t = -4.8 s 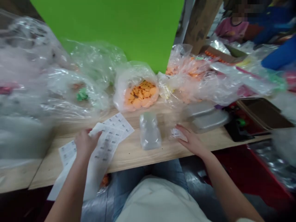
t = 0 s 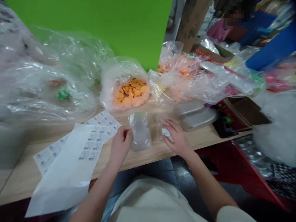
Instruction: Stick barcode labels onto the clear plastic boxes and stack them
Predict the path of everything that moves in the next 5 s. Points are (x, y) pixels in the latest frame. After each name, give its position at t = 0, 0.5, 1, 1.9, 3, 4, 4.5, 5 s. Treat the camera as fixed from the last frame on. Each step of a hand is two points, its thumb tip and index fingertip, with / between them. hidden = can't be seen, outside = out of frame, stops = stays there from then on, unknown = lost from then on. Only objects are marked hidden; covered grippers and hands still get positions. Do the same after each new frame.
white label backing sheet: (68, 169) (78, 164) (71, 163) (78, 168) (71, 159) (71, 159) (80, 156) (77, 155)
clear plastic box: (140, 131) (140, 131) (140, 131) (140, 131) (140, 131) (138, 130) (165, 127) (163, 127)
white barcode label: hidden hidden hidden (95, 155) (141, 134) (142, 133) (167, 132) (167, 132)
left hand: (133, 130)/(133, 132) (70, 157)/(57, 159) unknown
right hand: (162, 139)/(159, 127) (98, 170)/(89, 162) (89, 170)/(85, 159) (93, 152)/(92, 154) (143, 130)/(145, 121) (137, 148)/(140, 124) (167, 137)/(166, 125) (95, 162)/(87, 157)

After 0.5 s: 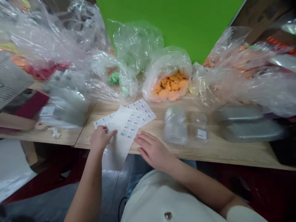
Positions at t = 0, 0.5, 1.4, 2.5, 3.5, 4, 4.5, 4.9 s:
white label backing sheet: (120, 137) (119, 135) (124, 140) (125, 132) (125, 132) (124, 132) (123, 130) (123, 136)
clear plastic box: (176, 126) (176, 126) (176, 126) (176, 126) (178, 123) (203, 128) (200, 127) (200, 127)
white barcode label: hidden hidden (132, 135) (177, 128) (180, 128) (202, 134) stops
right hand: (143, 147)/(136, 139) (129, 145)/(126, 135) (134, 131)/(132, 133) (186, 125)/(187, 116) (179, 140)/(188, 118) (205, 139)/(207, 126) (138, 140)/(133, 134) (130, 129)/(131, 125)

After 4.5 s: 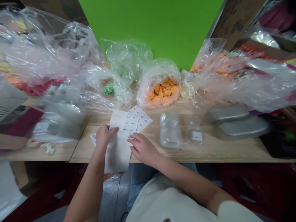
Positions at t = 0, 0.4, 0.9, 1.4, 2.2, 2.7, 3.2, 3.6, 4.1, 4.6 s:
white label backing sheet: (120, 139) (120, 145) (121, 137) (125, 139) (125, 139) (125, 139) (125, 139) (122, 141) (124, 149) (121, 156)
clear plastic box: (170, 130) (170, 130) (170, 130) (170, 130) (170, 130) (172, 129) (177, 137) (196, 130) stops
white barcode label: hidden hidden (137, 125) (151, 134) (172, 134) (172, 134) (180, 135) (198, 135) stops
left hand: (118, 128)/(112, 129) (120, 133)/(122, 135) (118, 130)/(116, 127) (136, 131)/(149, 139) (171, 135)/(171, 127) (171, 135)/(168, 125) (176, 136)/(175, 130) (119, 122)/(107, 121) (119, 130)/(122, 129) (119, 130)/(119, 127)
right hand: (135, 148)/(130, 143) (127, 137)/(128, 134) (141, 126)/(137, 127) (156, 139)/(157, 123) (176, 130)/(176, 122) (185, 130)/(187, 122) (181, 146)/(184, 124) (202, 142)/(199, 131) (126, 135)/(127, 130) (139, 127)/(135, 129)

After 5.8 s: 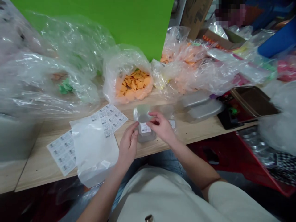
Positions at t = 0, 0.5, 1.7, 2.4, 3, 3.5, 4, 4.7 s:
white label backing sheet: (94, 148) (94, 148) (96, 149) (91, 172) (85, 164) (87, 168) (93, 149) (85, 151)
clear plastic box: (144, 123) (144, 123) (170, 120) stops
white barcode label: (145, 128) (145, 128) (172, 125) stops
left hand: (137, 133)/(138, 124) (142, 131)/(140, 124) (85, 137)/(67, 139) (86, 142)/(95, 140) (83, 152)/(93, 141) (82, 150)/(89, 140) (87, 130)/(86, 131) (83, 129)/(76, 125)
right hand: (147, 124)/(148, 115) (149, 123)/(150, 115) (168, 130)/(165, 120) (91, 149)/(88, 140) (95, 141)/(94, 143) (94, 138)/(95, 137) (110, 122)/(107, 124) (105, 125)/(102, 125)

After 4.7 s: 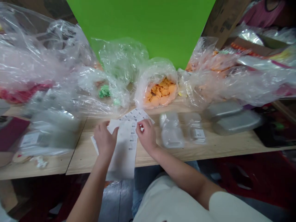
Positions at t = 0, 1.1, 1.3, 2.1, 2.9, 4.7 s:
white label backing sheet: (122, 148) (128, 148) (128, 148) (128, 148) (123, 148) (110, 148)
clear plastic box: (171, 130) (171, 130) (172, 128) (176, 129) (204, 127) (213, 123)
white barcode label: (141, 128) (171, 134) (171, 134) (174, 132) (200, 133) (201, 133)
left hand: (121, 128)/(115, 124) (171, 136)/(172, 128) (174, 136)/(172, 128) (160, 132)/(160, 127) (121, 139)/(110, 135) unknown
right hand: (139, 126)/(136, 126) (178, 131)/(178, 122) (178, 132)/(177, 123) (179, 142)/(177, 125) (202, 140)/(200, 129) (128, 156)/(126, 154)

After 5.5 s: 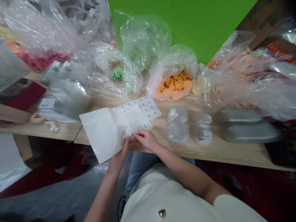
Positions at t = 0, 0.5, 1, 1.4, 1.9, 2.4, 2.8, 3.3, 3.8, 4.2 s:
white label backing sheet: (113, 129) (122, 114) (122, 114) (122, 114) (122, 114) (122, 114) (122, 114) (125, 117) (122, 116) (117, 143)
clear plastic box: (178, 125) (178, 125) (178, 125) (178, 125) (178, 123) (177, 124) (191, 136) (204, 129) stops
white barcode label: (133, 135) (138, 134) (182, 126) (179, 129) (179, 128) (179, 127) (193, 136) (206, 135) stops
right hand: (134, 136)/(133, 138) (141, 134)/(138, 132) (192, 124)/(194, 113) (189, 124)/(189, 113) (191, 123)/(193, 111) (181, 139)/(178, 126) (198, 149)/(213, 124) (209, 140)/(208, 130) (125, 151)/(127, 135) (145, 161)/(141, 154)

